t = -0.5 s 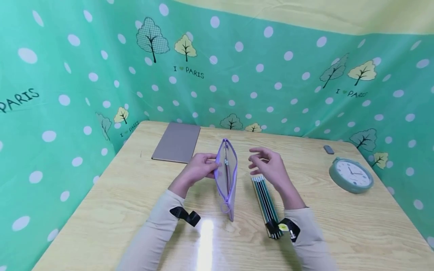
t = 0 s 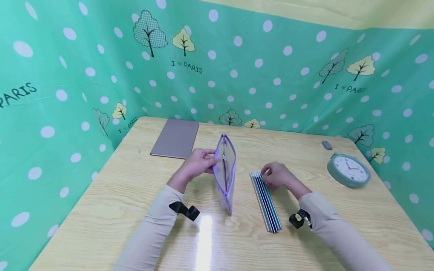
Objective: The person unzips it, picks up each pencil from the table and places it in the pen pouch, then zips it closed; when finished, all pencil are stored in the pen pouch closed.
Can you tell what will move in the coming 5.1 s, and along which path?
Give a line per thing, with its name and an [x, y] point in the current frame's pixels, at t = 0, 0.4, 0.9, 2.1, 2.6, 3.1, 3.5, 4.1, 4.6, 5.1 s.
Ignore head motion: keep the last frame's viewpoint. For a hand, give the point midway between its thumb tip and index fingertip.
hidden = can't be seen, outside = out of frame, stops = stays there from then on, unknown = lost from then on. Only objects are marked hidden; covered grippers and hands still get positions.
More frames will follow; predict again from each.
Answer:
teal pencil: [271, 201] [271, 201] [272, 201] [268, 149] [262, 148] [247, 158] [246, 159] [241, 162] [239, 164] [238, 165]
right hand: [261, 179] [263, 180] [262, 180] [284, 131] [279, 131] [258, 137] [255, 137] [245, 142] [240, 147] [238, 148]

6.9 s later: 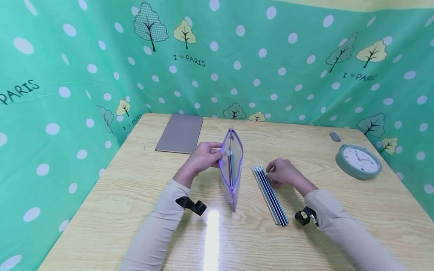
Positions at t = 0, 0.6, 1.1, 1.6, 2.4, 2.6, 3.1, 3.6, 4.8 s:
light blue striped pencil: [275, 195] [280, 181] [276, 148] [262, 145] [246, 154] [242, 157] [238, 160] [238, 160] hidden
right hand: [265, 177] [272, 159] [285, 128] [276, 128] [251, 136] [243, 141] [237, 145] [238, 145] [249, 143]

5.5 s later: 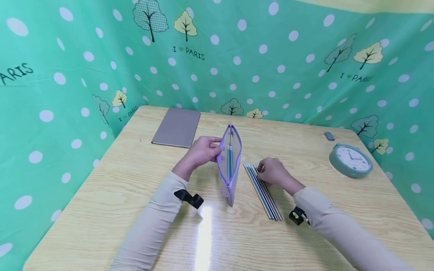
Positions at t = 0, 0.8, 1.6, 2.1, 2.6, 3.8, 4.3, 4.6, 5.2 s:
black striped pencil: [268, 192] [274, 142] [251, 146] [246, 150] [241, 153] hidden hidden hidden hidden
dark blue pencil: [263, 192] [263, 192] [263, 192] [263, 192] [263, 192] [263, 192] [263, 192] [266, 188] [274, 146]
right hand: [258, 176] [279, 126] [260, 128] [251, 131] [242, 137] [244, 143] [254, 175] [256, 168] [283, 127]

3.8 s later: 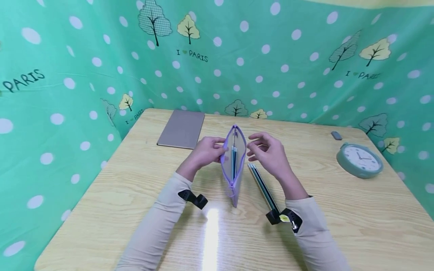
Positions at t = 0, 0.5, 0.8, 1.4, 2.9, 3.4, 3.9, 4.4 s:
dark blue pencil: [267, 192] [267, 192] [270, 188] [276, 145] [260, 144] [248, 152] [245, 153] hidden
right hand: [247, 143] [258, 175] [261, 168] [286, 126] [274, 126] [253, 135] [247, 139] [252, 138]

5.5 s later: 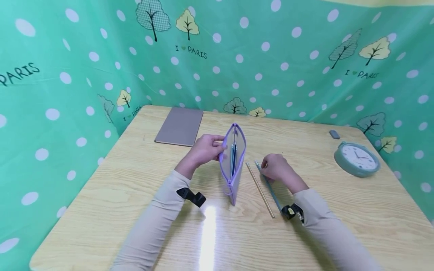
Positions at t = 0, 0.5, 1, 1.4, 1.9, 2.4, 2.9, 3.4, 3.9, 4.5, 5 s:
bright blue pencil: [269, 187] [271, 187] [274, 135] [263, 133] [248, 143] [242, 147] [239, 150] [237, 155] hidden hidden hidden
yellow pencil: [260, 190] [260, 190] [260, 190] [260, 190] [260, 190] [260, 190] [260, 190] [260, 190] [260, 190] [262, 190] [262, 142]
right hand: [261, 173] [261, 171] [280, 119] [272, 119] [256, 126] [246, 130] [241, 136] [239, 138] [247, 149] [251, 175] [263, 124]

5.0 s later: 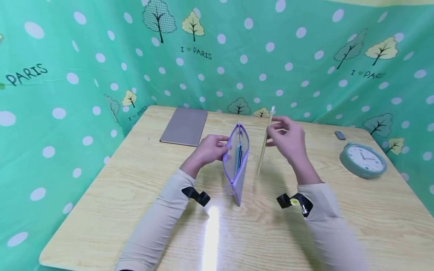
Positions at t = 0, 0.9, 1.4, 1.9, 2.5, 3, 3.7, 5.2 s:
purple mesh zip pen pouch: [237, 163] [236, 163] [235, 162] [234, 162] [235, 163] [232, 154] [231, 153] [248, 140]
yellow pencil: [266, 141] [268, 131] [243, 143] [240, 146] [238, 153] hidden hidden hidden
left hand: [227, 144] [227, 144] [227, 143] [227, 143] [226, 142] [222, 140] [220, 139] [239, 152]
right hand: [267, 124] [277, 114] [250, 125] [242, 133] [240, 136] [223, 179] [219, 179] [238, 145]

